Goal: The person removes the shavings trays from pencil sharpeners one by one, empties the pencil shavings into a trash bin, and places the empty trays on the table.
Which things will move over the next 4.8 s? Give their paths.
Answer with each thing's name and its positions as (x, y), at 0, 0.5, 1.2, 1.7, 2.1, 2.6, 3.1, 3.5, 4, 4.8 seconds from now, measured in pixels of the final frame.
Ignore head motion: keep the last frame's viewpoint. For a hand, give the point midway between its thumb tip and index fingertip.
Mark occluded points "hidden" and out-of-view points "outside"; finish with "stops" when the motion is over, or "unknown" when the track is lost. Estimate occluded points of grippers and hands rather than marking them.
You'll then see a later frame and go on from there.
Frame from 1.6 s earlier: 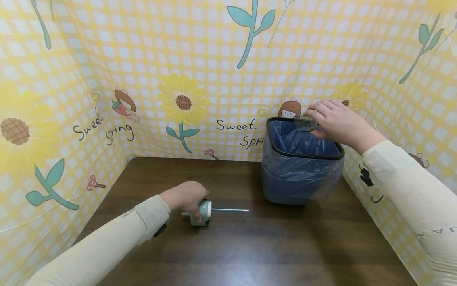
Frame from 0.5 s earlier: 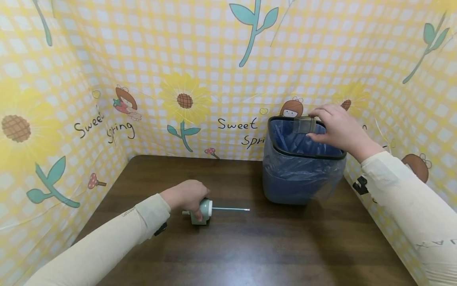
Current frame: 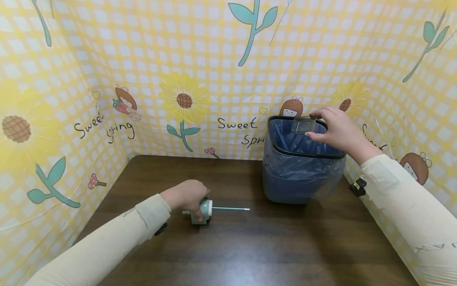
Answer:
clear gray plastic shavings tray: (303, 125) (303, 126) (299, 126) (296, 127) (294, 126) (291, 127) (284, 129) (280, 131) (276, 134) (269, 140)
right hand: (300, 125) (300, 126) (296, 125) (295, 127) (293, 126) (290, 126) (284, 129) (280, 130) (277, 133) (271, 139)

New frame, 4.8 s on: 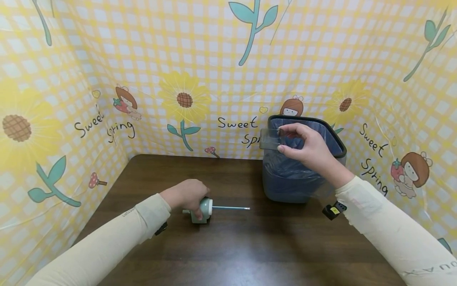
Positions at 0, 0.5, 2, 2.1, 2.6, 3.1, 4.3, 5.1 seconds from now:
clear gray plastic shavings tray: (269, 140) (266, 143) (257, 154) (257, 154) (255, 158) (252, 164) (249, 171) (248, 181)
right hand: (271, 138) (268, 141) (259, 153) (259, 154) (257, 158) (254, 163) (249, 171) (247, 181)

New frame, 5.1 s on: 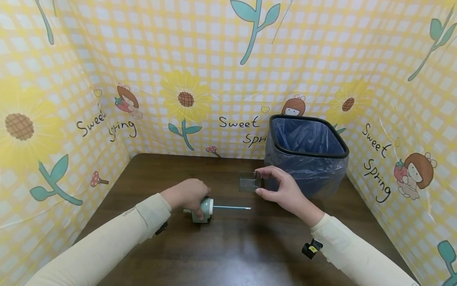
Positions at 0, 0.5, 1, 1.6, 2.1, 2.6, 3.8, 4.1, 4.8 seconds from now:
clear gray plastic shavings tray: (248, 181) (247, 186) (245, 189) (244, 193) (242, 196) (240, 201) (239, 211) (237, 214) (236, 225)
right hand: (248, 181) (247, 185) (245, 188) (244, 192) (242, 194) (239, 200) (237, 210) (236, 212) (234, 221)

